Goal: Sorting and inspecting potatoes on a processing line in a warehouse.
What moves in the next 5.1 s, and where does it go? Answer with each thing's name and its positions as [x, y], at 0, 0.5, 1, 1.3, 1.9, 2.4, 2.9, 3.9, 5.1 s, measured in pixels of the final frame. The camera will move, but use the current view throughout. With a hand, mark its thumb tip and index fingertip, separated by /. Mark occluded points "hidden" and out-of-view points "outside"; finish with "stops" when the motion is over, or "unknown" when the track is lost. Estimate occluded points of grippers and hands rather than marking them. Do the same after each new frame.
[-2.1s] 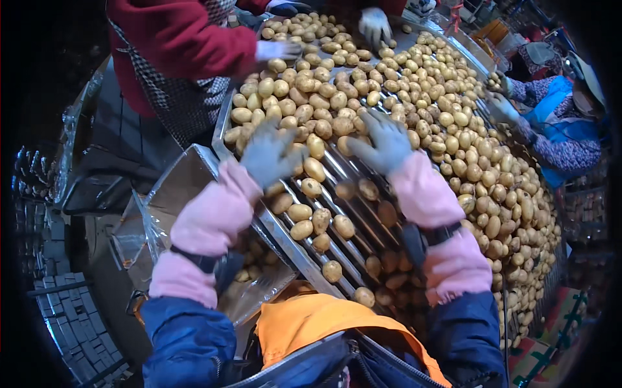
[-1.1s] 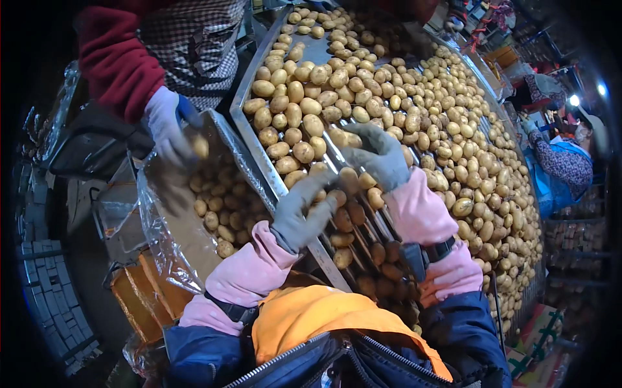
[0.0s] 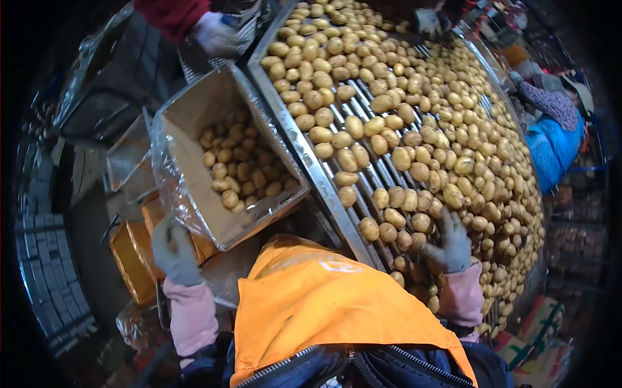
brownish oval potato: hidden hidden hidden hidden [373, 201] [373, 201] [373, 201] [378, 185] [352, 190]
left hand: [198, 223]/[183, 205] [346, 152]/[362, 129] [349, 97]/[357, 75] [362, 161]/[371, 136] [352, 189]/[361, 164] [347, 213]/[353, 187] [342, 218]/[349, 193] [345, 215]/[348, 186] [343, 217]/[342, 180]
right hand: [418, 250]/[444, 210] [359, 185]/[360, 149] [441, 131]/[458, 131] [401, 157]/[417, 139] [418, 175]/[443, 159] [409, 262]/[413, 246] [390, 225]/[403, 196] [383, 187]/[373, 184] [371, 182]/[353, 193]

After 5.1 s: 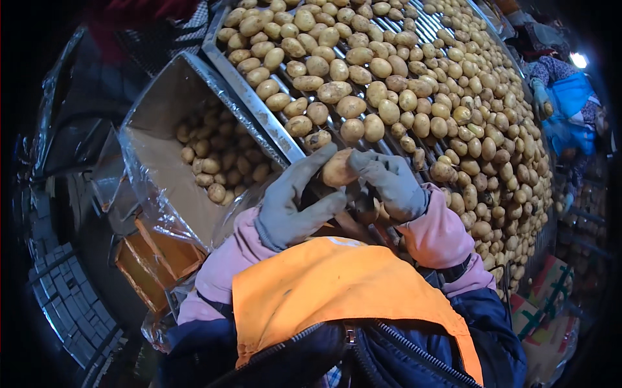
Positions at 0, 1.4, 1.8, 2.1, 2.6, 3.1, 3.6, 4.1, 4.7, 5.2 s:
round tan potato: hidden hidden hidden [400, 121] [243, 107] hidden hidden hidden hidden hidden
large round yellow potato: hidden hidden hidden hidden hidden hidden hidden [346, 106] [376, 173] [357, 154]
left hand: [332, 205]/[325, 160] [333, 142]/[336, 119] [374, 193]/[381, 175] [345, 202]/[350, 184] [346, 202]/[347, 189] [348, 172]/[361, 148] [293, 62]/[304, 43] [360, 124]/[361, 105] [329, 102]/[330, 86] [357, 177]/[369, 154]
right hand: [358, 160]/[341, 172] [383, 141]/[381, 120] [430, 127]/[436, 110] [386, 130]/[393, 106] [287, 121]/[294, 69] [373, 164]/[373, 129] [342, 95]/[342, 57] [433, 127]/[453, 109] [416, 205]/[455, 173] [363, 205]/[376, 163]

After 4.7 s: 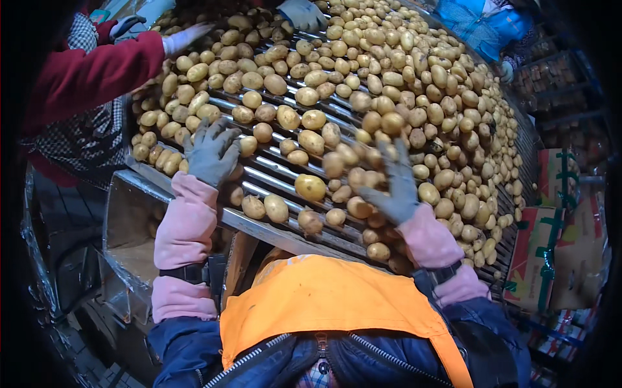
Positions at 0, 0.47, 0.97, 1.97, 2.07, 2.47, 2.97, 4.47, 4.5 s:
handful of small potatoes: hidden hidden hidden [280, 135] [264, 140] [272, 156] hidden [119, 293] [112, 293]
large round yellow potato: [310, 187] [283, 182] [295, 185] stops
left hand: [240, 150]/[236, 135] [287, 204]/[286, 180] [269, 203]/[267, 183] [288, 134]/[294, 125] [255, 126]/[274, 124] [293, 147]/[300, 143] [306, 164]/[308, 152] [110, 295]/[110, 287] [106, 300]/[106, 293]
right hand: [362, 194]/[383, 144] [313, 221]/[304, 179] [377, 152]/[370, 136] [334, 204]/[333, 196] [346, 193]/[345, 190] [346, 153]/[341, 152] [314, 139]/[309, 123] [243, 203]/[223, 171] [245, 202]/[227, 170]

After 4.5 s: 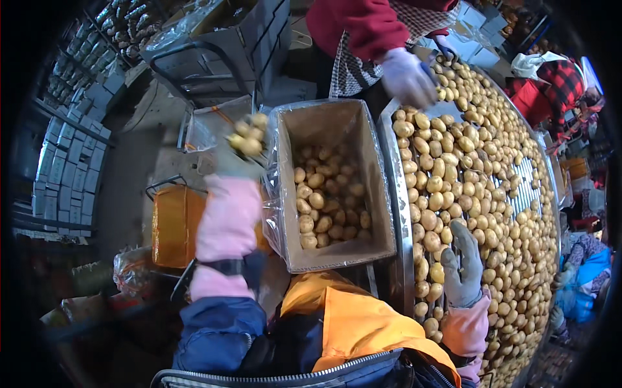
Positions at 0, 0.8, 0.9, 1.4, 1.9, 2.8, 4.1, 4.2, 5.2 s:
handful of blemished potatoes: hidden [433, 287] [425, 279] [436, 289] [421, 301] [426, 293] [437, 279] [437, 278] [272, 159]
left hand: [237, 128]/[245, 126] [411, 313]/[421, 313] [407, 306]/[413, 305] [451, 290]/[449, 281] [443, 283]/[449, 303] [439, 291]/[444, 294] [451, 252]/[461, 281] [450, 251]/[462, 279] [253, 139]/[268, 135]
right hand: [446, 255]/[457, 229] [445, 339]/[461, 332] [448, 335]/[465, 324] [443, 309]/[448, 302] [405, 349]/[419, 338] [462, 331]/[475, 328] [475, 291]/[481, 285] [476, 292]/[484, 284] [464, 286]/[471, 275]

